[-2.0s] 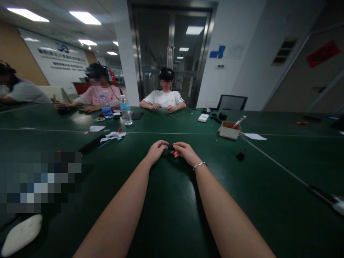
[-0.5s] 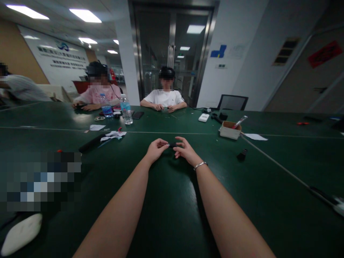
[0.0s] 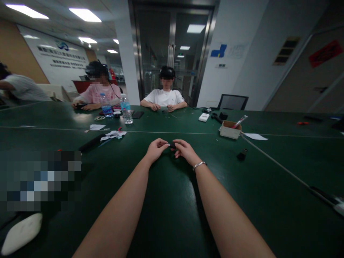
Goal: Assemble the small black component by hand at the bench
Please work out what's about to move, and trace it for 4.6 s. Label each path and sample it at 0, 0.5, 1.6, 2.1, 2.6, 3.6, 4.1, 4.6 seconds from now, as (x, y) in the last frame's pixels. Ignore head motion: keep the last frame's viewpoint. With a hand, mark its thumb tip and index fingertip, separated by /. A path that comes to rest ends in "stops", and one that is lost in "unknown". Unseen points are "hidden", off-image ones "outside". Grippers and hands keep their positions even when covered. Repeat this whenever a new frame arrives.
left hand: (169, 145)/(167, 143) (168, 142)/(167, 146) (167, 142)/(166, 150) (167, 142)/(166, 150) (168, 143)/(167, 148) (169, 142)/(166, 152) (166, 145)/(166, 141) (166, 144)/(165, 141)

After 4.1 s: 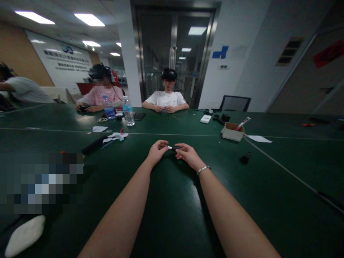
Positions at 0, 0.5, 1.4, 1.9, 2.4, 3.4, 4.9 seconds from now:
left hand: (168, 147)/(168, 143) (168, 146)/(167, 143) (170, 147)/(169, 147) (170, 148)/(170, 146) (169, 146)/(170, 146) (170, 148)/(170, 147) (170, 145)/(167, 154)

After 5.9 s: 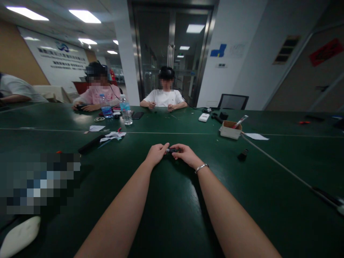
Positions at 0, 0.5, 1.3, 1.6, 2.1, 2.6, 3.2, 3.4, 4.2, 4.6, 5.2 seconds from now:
left hand: (169, 144)/(166, 154) (168, 145)/(169, 145) (168, 144)/(166, 153) (169, 143)/(166, 153) (169, 148)/(170, 147) (169, 145)/(168, 151) (169, 146)/(169, 146) (169, 146)/(169, 146) (169, 146)/(169, 145) (169, 145)/(167, 150) (166, 142)/(164, 152)

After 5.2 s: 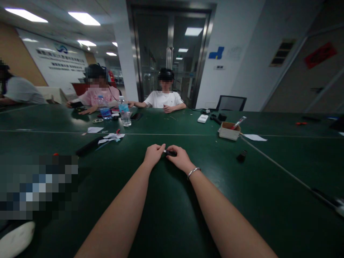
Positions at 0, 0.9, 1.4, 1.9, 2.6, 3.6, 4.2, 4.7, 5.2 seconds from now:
small black adapter block: (169, 153) (166, 152) (148, 148) (98, 165) (87, 168) (74, 173) stops
small black adapter block: (241, 157) (241, 157) (238, 158) (235, 159) (181, 154) (168, 147) stops
small silver-tipped USB plug: (164, 151) (164, 143) (150, 145) hidden hidden (164, 146) stops
left hand: (165, 144)/(163, 154) (162, 137)/(166, 145) (152, 141)/(151, 146) (94, 156)/(88, 155) (92, 164)/(91, 159) (167, 143)/(166, 142) (166, 147)/(165, 145) (166, 144)/(165, 146) (165, 144)/(165, 146)

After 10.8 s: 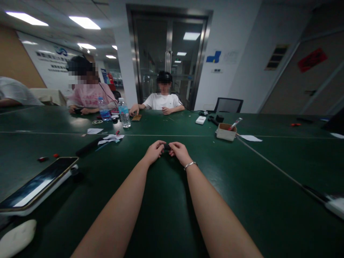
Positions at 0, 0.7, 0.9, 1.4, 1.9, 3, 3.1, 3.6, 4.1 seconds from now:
right hand: (169, 144)/(169, 145) (168, 147)/(169, 138) (168, 144)/(167, 144) (167, 150)/(169, 138) (168, 148)/(171, 138) (169, 148)/(169, 144) stops

